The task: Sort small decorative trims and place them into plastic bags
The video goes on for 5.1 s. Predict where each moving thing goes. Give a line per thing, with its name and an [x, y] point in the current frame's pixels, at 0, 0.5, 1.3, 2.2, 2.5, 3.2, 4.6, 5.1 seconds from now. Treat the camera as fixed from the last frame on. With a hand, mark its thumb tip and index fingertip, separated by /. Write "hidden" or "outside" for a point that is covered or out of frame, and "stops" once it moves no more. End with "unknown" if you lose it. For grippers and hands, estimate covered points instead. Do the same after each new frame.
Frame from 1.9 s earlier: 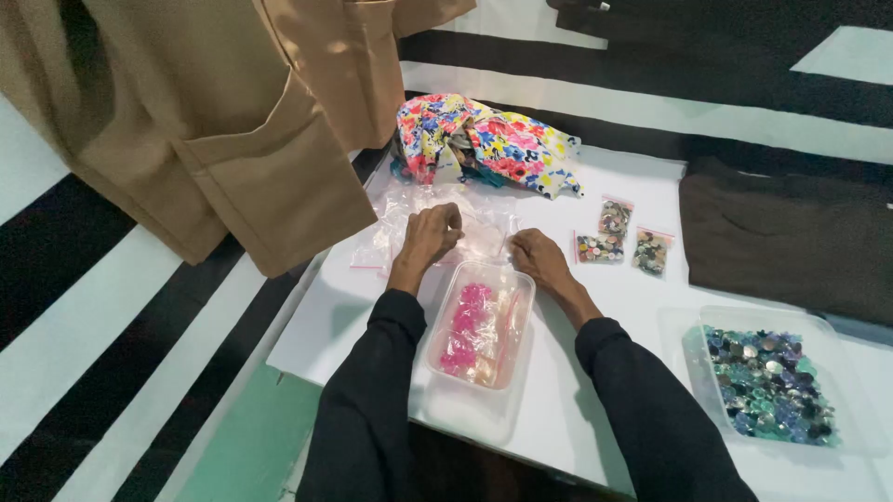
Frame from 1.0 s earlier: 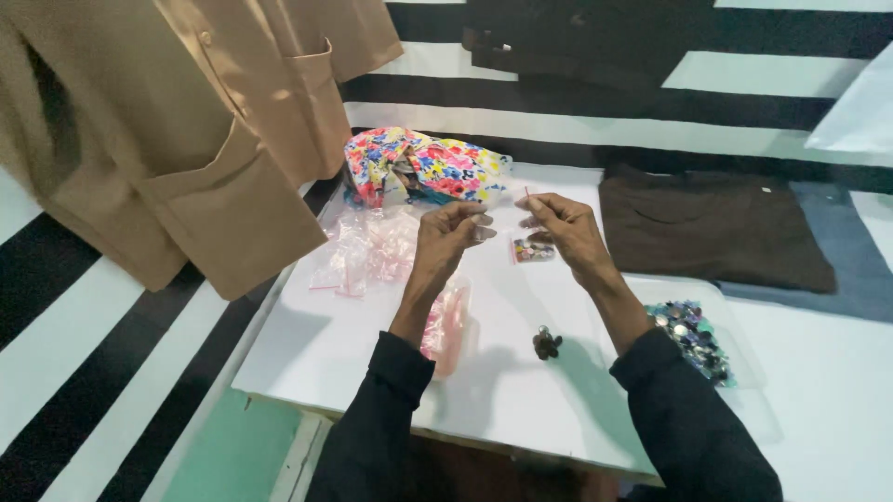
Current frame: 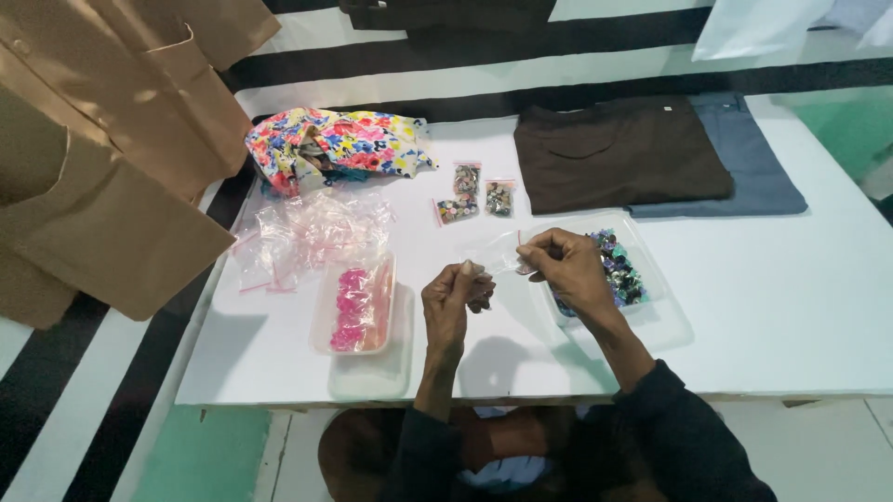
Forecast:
small clear zip bag: [497, 255] [485, 265] [474, 285] [494, 301] [493, 295] [481, 305] [449, 288] [449, 290]
left hand: [472, 260]/[485, 271] [485, 272]/[482, 273] [462, 284]/[473, 287] [482, 311]/[486, 314] [494, 323]/[483, 305] [475, 314]/[475, 312] [439, 292]/[439, 287] [446, 293]/[442, 285]
right hand: [519, 249]/[522, 248] [487, 280]/[480, 276] [495, 288]/[480, 285] [519, 300]/[511, 309] [518, 294]/[496, 302] [493, 309]/[490, 312] [482, 286]/[483, 281] [469, 292]/[459, 284]

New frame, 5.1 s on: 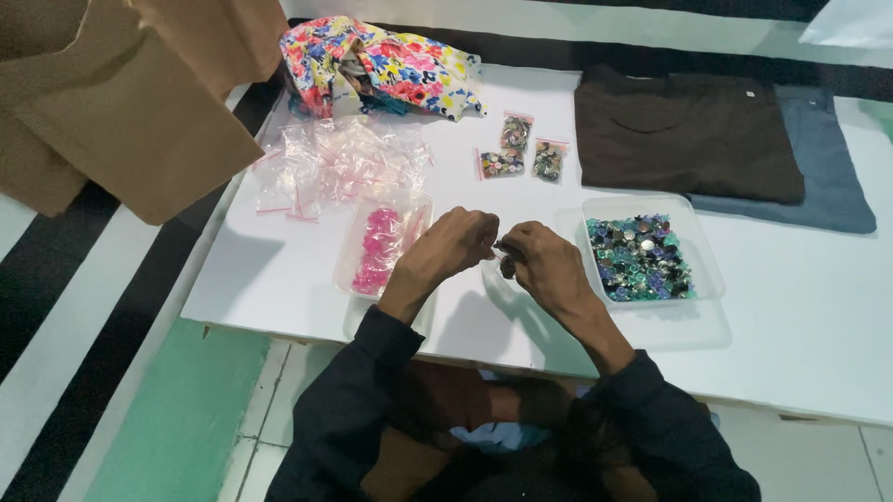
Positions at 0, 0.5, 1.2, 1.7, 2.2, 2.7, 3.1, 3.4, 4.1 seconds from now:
small clear zip bag: [494, 252] [473, 254] [481, 255] [497, 256] [475, 251] [484, 255] [456, 217] [473, 245] [482, 248]
pile of dark round buttons: [508, 265] [508, 265] [508, 265] [508, 265] [508, 265] [486, 263] [457, 227] [473, 253] [483, 256]
left hand: [490, 254]/[487, 246] [468, 250]/[466, 243] [483, 249]/[482, 241] [494, 235]/[489, 238] [467, 242]/[467, 239] [475, 242]/[476, 240] [443, 212]/[443, 208] [463, 235]/[465, 233] [474, 240]/[472, 238]
right hand: [514, 257]/[504, 247] [529, 272]/[502, 243] [524, 239]/[522, 222] [510, 239]/[507, 219] [515, 278]/[510, 270] [497, 234]/[489, 220] [489, 273]/[489, 259] [511, 278]/[503, 271] [493, 222]/[484, 217]

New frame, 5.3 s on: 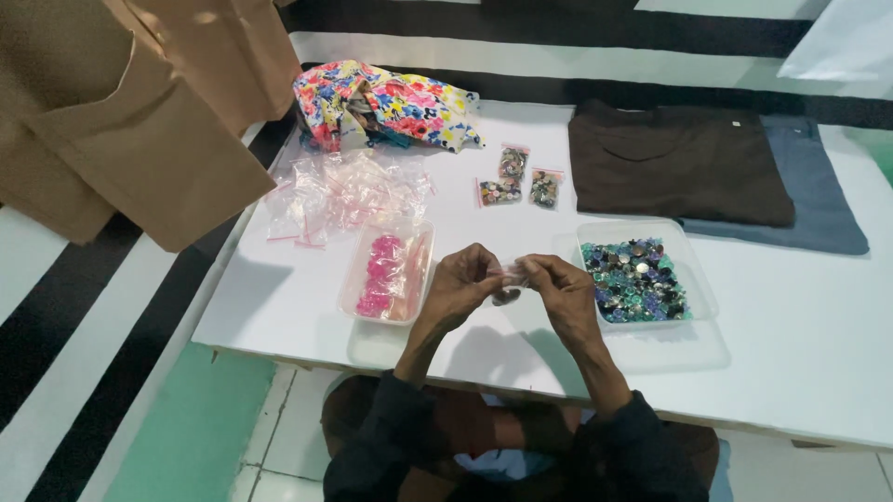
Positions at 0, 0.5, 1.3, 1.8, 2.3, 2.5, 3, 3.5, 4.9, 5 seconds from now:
small clear zip bag: [508, 283] [507, 292] [502, 292] [503, 285] [451, 249] [424, 237] [402, 241] stops
pile of dark round buttons: [507, 296] [506, 301] [505, 305] [506, 297] [466, 256] [433, 234] [407, 240] hidden [411, 247] [411, 247]
left hand: [512, 280]/[502, 276] [508, 289]/[508, 281] [499, 281]/[495, 278] [500, 291]/[492, 278] [443, 248]/[438, 249] [404, 235]/[395, 234] [399, 249]/[399, 215] [401, 248]/[403, 237] [495, 236]/[497, 226] [558, 249]/[564, 239]
right hand: [528, 262]/[520, 259] [516, 274]/[511, 277] [500, 270]/[498, 270] [499, 260]/[495, 261] [455, 267]/[459, 250] [422, 244]/[432, 226] [419, 245]/[408, 230] [412, 255]/[407, 241] [545, 253]/[524, 241] [609, 260]/[594, 254]

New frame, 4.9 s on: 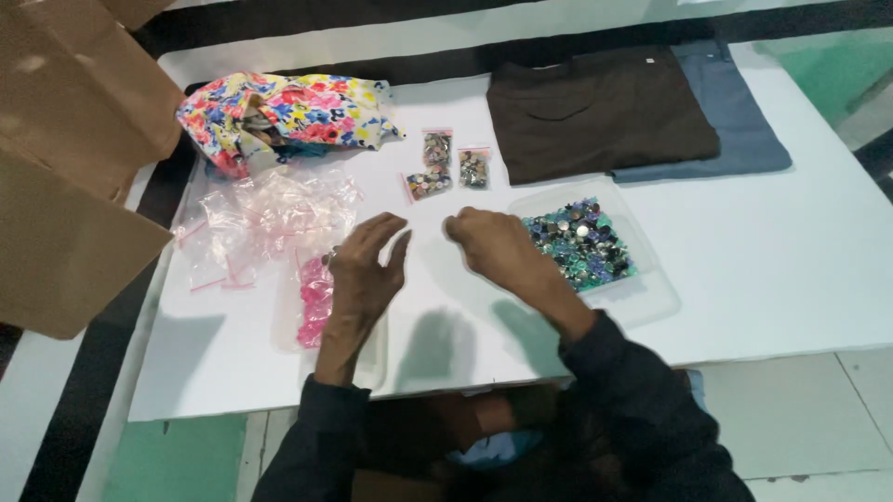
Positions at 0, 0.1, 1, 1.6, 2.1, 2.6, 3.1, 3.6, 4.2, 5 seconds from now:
left hand: [407, 236]/[406, 226] [476, 235]/[478, 224] [547, 227]/[555, 225] [556, 216]/[566, 211] [570, 221]/[578, 214] [560, 226]/[569, 222] [551, 218]/[561, 211] [557, 221]/[567, 214] [576, 221]/[586, 212] [576, 219]/[585, 211]
right hand: [470, 239]/[446, 231] [537, 230]/[523, 227] [575, 223]/[569, 221] [596, 208]/[579, 204] [582, 219]/[569, 209] [585, 244]/[584, 238] [603, 227]/[598, 230] [581, 224]/[577, 225] [584, 213]/[576, 226] [585, 220]/[573, 224]

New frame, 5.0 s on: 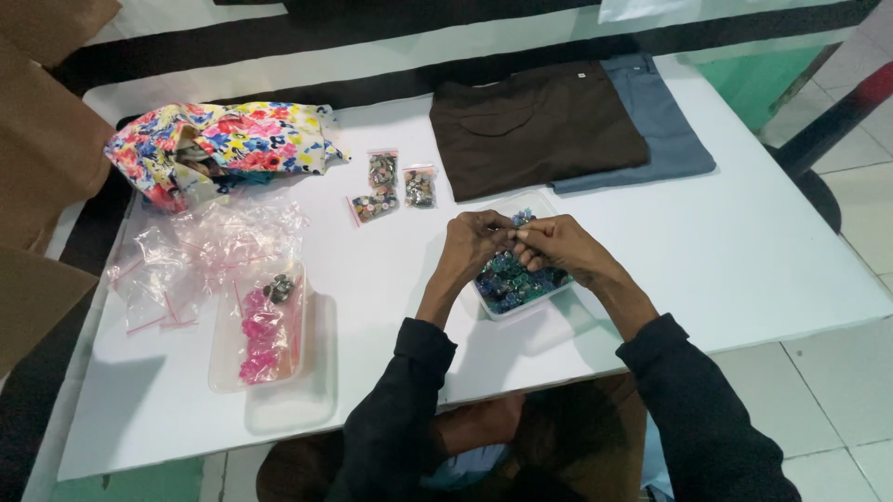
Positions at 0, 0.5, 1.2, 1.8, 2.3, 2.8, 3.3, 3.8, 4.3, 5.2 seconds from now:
few black and silver buttons: [512, 234] [428, 264] [412, 280] stops
left hand: [509, 234]/[517, 226] [419, 267]/[419, 259] [411, 291]/[403, 263] [409, 298]/[395, 265] [475, 266]/[453, 238] [472, 263]/[473, 234] [492, 245]/[499, 242] [489, 249]/[499, 236] [499, 234]/[502, 237] [492, 213]/[494, 192]
right hand: [517, 234]/[508, 238] [428, 268]/[424, 258] [419, 287]/[417, 275] [419, 291]/[419, 269] [499, 250]/[491, 243] [516, 247]/[506, 235] [541, 246]/[540, 247] [525, 221]/[526, 220] [530, 220]/[522, 217] [524, 229]/[526, 221]

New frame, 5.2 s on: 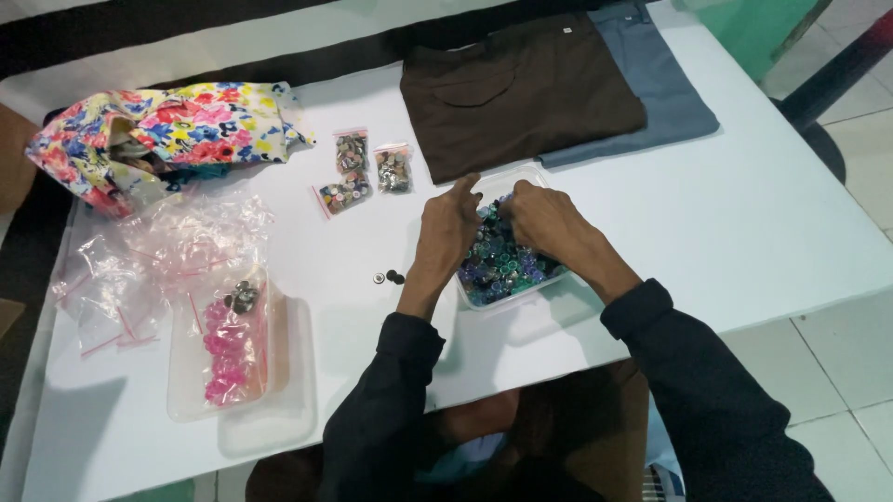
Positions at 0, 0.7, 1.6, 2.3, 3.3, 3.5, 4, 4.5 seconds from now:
left hand: [477, 200]/[477, 175] [475, 201]/[479, 178] [456, 220]/[469, 179] [458, 207]/[474, 180] [489, 228]/[509, 216] [495, 228]/[508, 217] [497, 232]/[500, 215] [474, 262]/[489, 232]
right hand: [513, 214]/[516, 204] [502, 225]/[497, 221] [503, 252]/[493, 260] [528, 228]/[519, 224] [509, 234]/[497, 239] [506, 226]/[493, 230] [509, 215]/[497, 225] [522, 210]/[508, 210]

